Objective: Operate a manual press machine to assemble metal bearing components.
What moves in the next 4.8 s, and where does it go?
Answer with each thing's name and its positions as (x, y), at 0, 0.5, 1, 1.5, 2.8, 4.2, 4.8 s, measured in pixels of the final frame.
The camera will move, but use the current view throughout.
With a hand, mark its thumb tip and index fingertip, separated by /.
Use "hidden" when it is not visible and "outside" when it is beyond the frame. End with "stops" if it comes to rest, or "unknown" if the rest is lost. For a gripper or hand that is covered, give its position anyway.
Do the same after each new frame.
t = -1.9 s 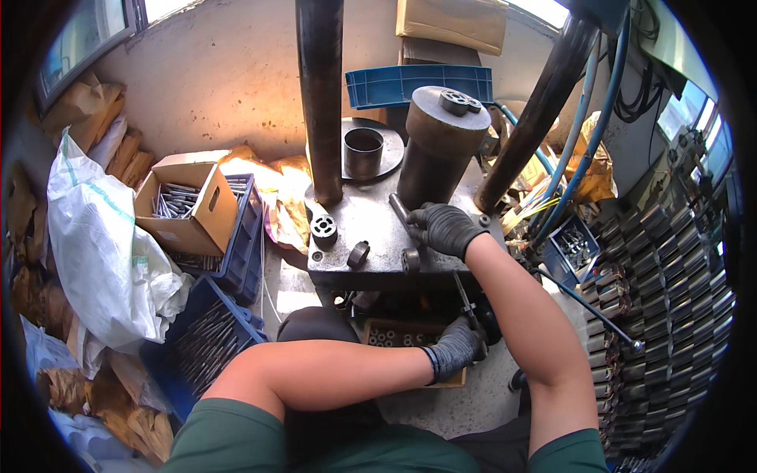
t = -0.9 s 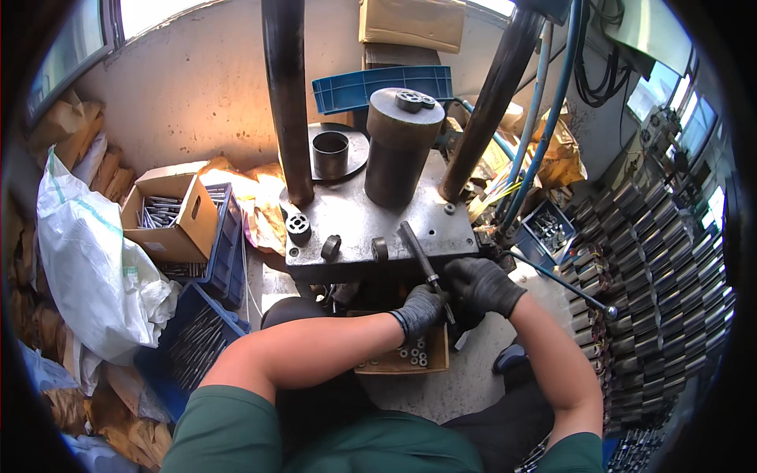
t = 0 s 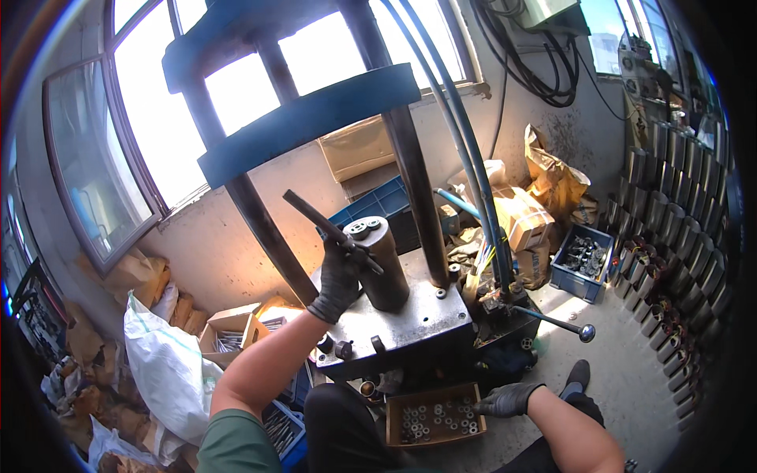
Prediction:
dark metal sleeve tube: (311, 213) (309, 177) (322, 169) (330, 168) (344, 167) (349, 160) (348, 161)
steel shaft: (362, 255) (346, 216) (344, 214) (347, 214) (358, 209) (362, 200) (360, 199)
press lever with ball knob: (550, 319) (550, 319) (550, 319) (550, 319) (550, 319) (541, 339) (541, 333)
left hand: (358, 250)/(343, 231) (337, 205)/(327, 197) (343, 211)/(341, 194) (347, 208)/(344, 195) (361, 206)/(359, 204) (367, 203)/(364, 201) (367, 204)/(365, 203)
right hand: (473, 410)/(476, 402) (464, 414)/(466, 398) (468, 413)/(467, 396) (475, 420)/(480, 406) (492, 407)/(493, 392) (557, 392)/(572, 389) (564, 379)/(563, 374)

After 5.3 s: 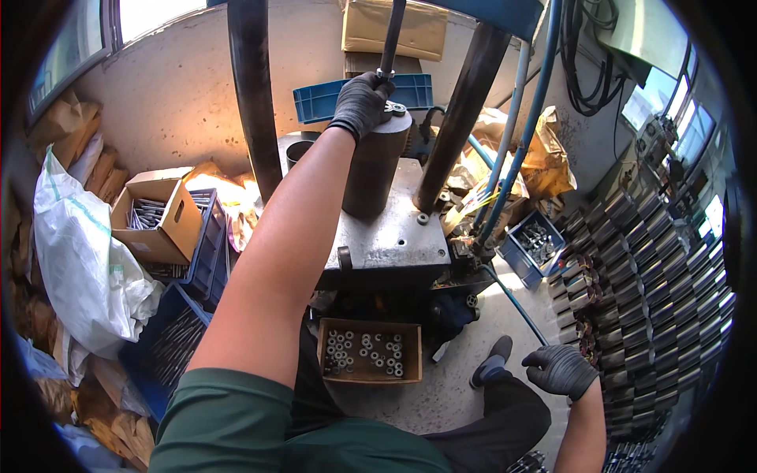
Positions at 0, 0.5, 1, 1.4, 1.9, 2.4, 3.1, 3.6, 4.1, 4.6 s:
dark metal sleeve tube: (393, 35) (391, 38) (390, 42) (392, 45) (390, 46) (391, 46) (389, 45) (384, 47) (373, 40) (363, 65)
steel shaft: (383, 83) (383, 84) hidden hidden hidden hidden hidden (376, 98) (366, 95) (398, 109)
metal link with round holes: (395, 109) (395, 109) (395, 109) (395, 109) (395, 109) (395, 109) (395, 109) (395, 109) (384, 110) (452, 118)
press lever with ball knob: (518, 307) (519, 305) (517, 307) (519, 307) (519, 306) (519, 304) (520, 296) (535, 240) (528, 239) (530, 248)
left hand: (391, 87)/(387, 85) (394, 88)/(389, 86) (389, 75)/(385, 79) (389, 78)/(389, 83) (390, 79)/(389, 86) (388, 81)/(386, 86) (388, 80)/(388, 83) (372, 76)/(376, 70) (381, 62)/(377, 69) (402, 96)/(398, 91)
right hand: (531, 367)/(529, 360) (534, 360)/(531, 352) (532, 365)/(531, 359) (534, 362)/(532, 357) (534, 362)/(531, 355) (540, 353)/(536, 343) (549, 333)/(548, 320) (570, 160)/(574, 173) (558, 171)/(565, 181) (560, 188)/(567, 191)

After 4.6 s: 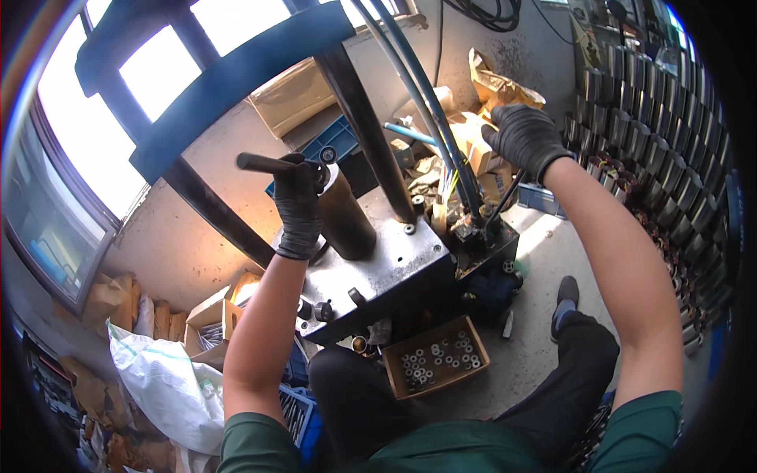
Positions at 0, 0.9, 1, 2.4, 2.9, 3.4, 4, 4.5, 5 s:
dark metal sleeve tube: (267, 164) (357, 228) (357, 232) (450, 284) (411, 260) (423, 261) (418, 273) (420, 274) (402, 268)
steel shaft: (312, 174) (404, 257) (407, 260) hidden hidden (449, 319) (453, 310) (452, 308) (441, 298)
metal link with round holes: (323, 168) (410, 268) (414, 271) hidden hidden (468, 339) (475, 331) (470, 327) (458, 317)
small metal bearing ring: hidden hidden hidden hidden (344, 158) (352, 158) (352, 158) (336, 163) (314, 173)
press lever with ball knob: (505, 196) (530, 239) stops
left hand: (307, 164)/(304, 161) (394, 247)/(399, 244) (396, 251)/(403, 248) (456, 321)/(461, 317) (425, 292)/(436, 290) (443, 290)/(452, 293) (442, 282)/(451, 286) (444, 284)/(454, 290) (428, 276)/(443, 286)
right hand: (486, 129)/(500, 123) (463, 318)/(461, 304) (462, 316)/(461, 301) (475, 275)/(474, 266) (344, 173)/(335, 167) (425, 221)/(429, 212) (392, 190)/(392, 184) (342, 164)/(347, 156) (404, 171)/(407, 160)

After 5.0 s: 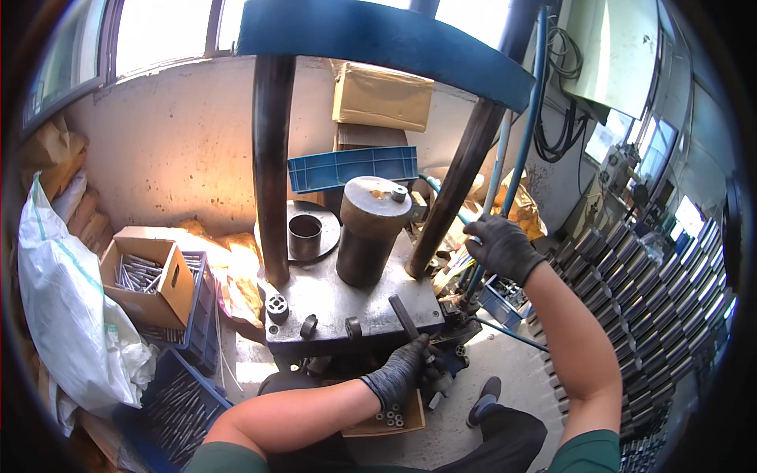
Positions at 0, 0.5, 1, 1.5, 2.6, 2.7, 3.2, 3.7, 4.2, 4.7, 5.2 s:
dark metal sleeve tube: (405, 319) (350, 198) (379, 109) (391, 107) (407, 107) (384, 98) (377, 100) (397, 108) (390, 105) (401, 110) (399, 109)
steel shaft: (431, 361) (403, 240) (396, 163) (385, 176) (394, 178) (370, 173) (367, 172) (387, 178) (378, 177) (391, 181) (389, 180)
metal link with round holes: (439, 382) (419, 257) (398, 172) (389, 171) (400, 171) (376, 165) (372, 166) (392, 171) (383, 170) (396, 174) (394, 174)
press lever with ball knob: (516, 335) (521, 337) (519, 332) (517, 330) (520, 345) (500, 347) (503, 337) (534, 311) (509, 336) (515, 344) (512, 347)
left hand: (429, 337)/(435, 351) (400, 221)/(403, 223) (397, 133)/(392, 137) (401, 135)/(394, 140) (414, 138)/(404, 147) (403, 134)/(392, 142) (395, 133)/(387, 142) (404, 137)/(394, 145) (402, 140)/(390, 147) (408, 141)/(396, 150) (408, 140)/(395, 150)
right hand: (470, 243)/(473, 234) (532, 361)/(533, 343) (529, 343)/(536, 327) (530, 345)/(535, 334) (532, 388)/(528, 376) (520, 400)/(517, 393) (526, 381)/(522, 372) (558, 276)/(563, 261) (531, 371)/(529, 358) (530, 384)/(525, 377) (526, 391)/(521, 387)

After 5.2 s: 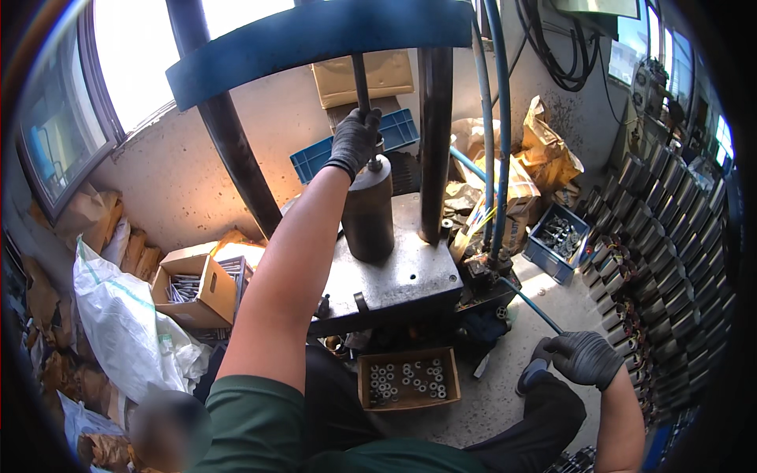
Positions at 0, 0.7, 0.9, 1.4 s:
dark metal sleeve tube: (361, 80) (362, 83) (346, 84) (367, 82)
steel shaft: (374, 151) (373, 151) (357, 152) (379, 151)
metal link with round holes: (377, 144) (378, 146) (362, 147) (383, 144)
press lever with ball knob: (536, 309) (535, 311) (524, 303) (552, 285)
right hand: (553, 361)/(550, 356) (555, 366)/(550, 360) (554, 354)/(549, 346) (585, 263)/(586, 256)

